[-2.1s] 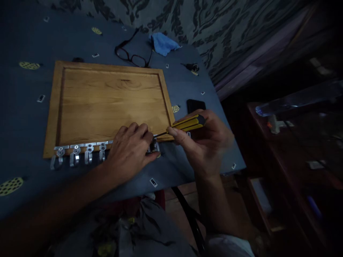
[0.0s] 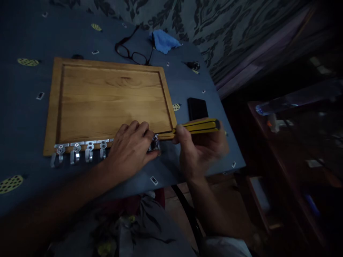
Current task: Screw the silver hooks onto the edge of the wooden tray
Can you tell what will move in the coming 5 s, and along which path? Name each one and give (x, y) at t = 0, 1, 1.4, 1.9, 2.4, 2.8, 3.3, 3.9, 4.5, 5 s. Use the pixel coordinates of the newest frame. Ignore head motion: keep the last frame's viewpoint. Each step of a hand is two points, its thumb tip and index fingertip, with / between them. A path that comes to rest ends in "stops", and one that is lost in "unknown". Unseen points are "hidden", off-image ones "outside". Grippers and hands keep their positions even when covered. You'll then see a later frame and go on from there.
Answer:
yellow and black screwdriver: (188, 128) (184, 128) (179, 127) (177, 125) (177, 125) (177, 124) (178, 125) (180, 123) (175, 120) (175, 118)
right hand: (175, 124)/(187, 132) (170, 130)/(173, 116) (160, 128)/(173, 127) (165, 129)/(166, 123) (161, 128)/(167, 127) (163, 131)/(171, 106) (170, 128)/(169, 116) (168, 126)/(171, 111) (161, 126)/(170, 118) (163, 128)/(173, 118)

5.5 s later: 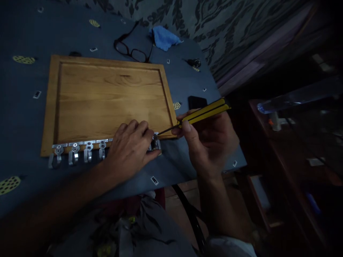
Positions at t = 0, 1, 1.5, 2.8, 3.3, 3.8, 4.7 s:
yellow and black screwdriver: (193, 119) (188, 130) (187, 130) (190, 127) (197, 129) hidden hidden
left hand: (155, 148)/(150, 136) (154, 148)/(149, 136) (154, 148)/(149, 136) (190, 134)/(201, 125) (195, 124)/(201, 118) (218, 121)/(214, 136) (255, 102)/(207, 128)
right hand: (180, 123)/(189, 119) (168, 133)/(178, 129) (169, 131)/(176, 135) (159, 150)/(161, 150) (163, 149)/(161, 149) stops

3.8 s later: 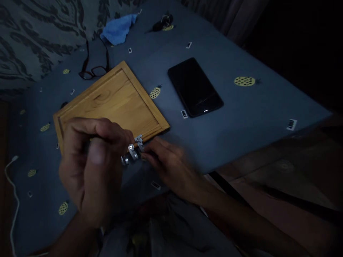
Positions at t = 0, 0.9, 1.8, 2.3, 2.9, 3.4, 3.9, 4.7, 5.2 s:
yellow and black screwdriver: hidden hidden (107, 140) (111, 143) (90, 148) (69, 151) (92, 146) (101, 147) (108, 146)
left hand: (112, 130)/(118, 147) (109, 95)/(110, 141) (62, 82)/(106, 116) unknown

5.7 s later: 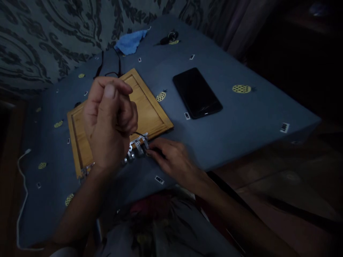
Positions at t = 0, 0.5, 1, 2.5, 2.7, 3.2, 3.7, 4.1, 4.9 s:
yellow and black screwdriver: (130, 131) (130, 127) (132, 126) (127, 128) (134, 129) (112, 135) (85, 143) (92, 141) (120, 134)
left hand: (110, 74)/(130, 94) (102, 64)/(127, 97) (113, 68)/(134, 97) (119, 80)/(135, 102) (127, 79)/(139, 104) unknown

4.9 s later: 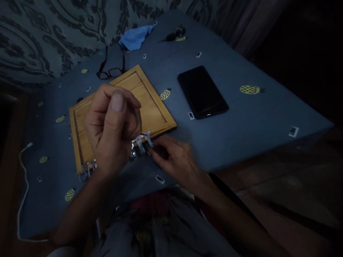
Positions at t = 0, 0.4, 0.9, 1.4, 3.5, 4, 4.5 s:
yellow and black screwdriver: (124, 130) (134, 128) (140, 127) (134, 128) hidden hidden (43, 155)
black smartphone: (203, 92) (203, 92) (203, 92) (203, 92) (203, 92) (203, 92) (176, 97)
left hand: (120, 84)/(140, 113) (131, 83)/(147, 102) (145, 72)/(157, 96) (118, 66)/(138, 98) unknown
right hand: (152, 149)/(152, 149) (153, 149)/(152, 149) (152, 148)/(152, 149) (153, 149)/(151, 147) (152, 140)/(159, 145) (183, 114)/(191, 114) (186, 108)/(209, 80)

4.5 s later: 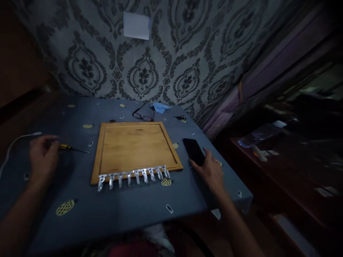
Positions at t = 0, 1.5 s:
left hand: (60, 140)/(58, 140) (61, 205)/(81, 185)
right hand: (190, 159)/(202, 149) (186, 166)/(199, 155)

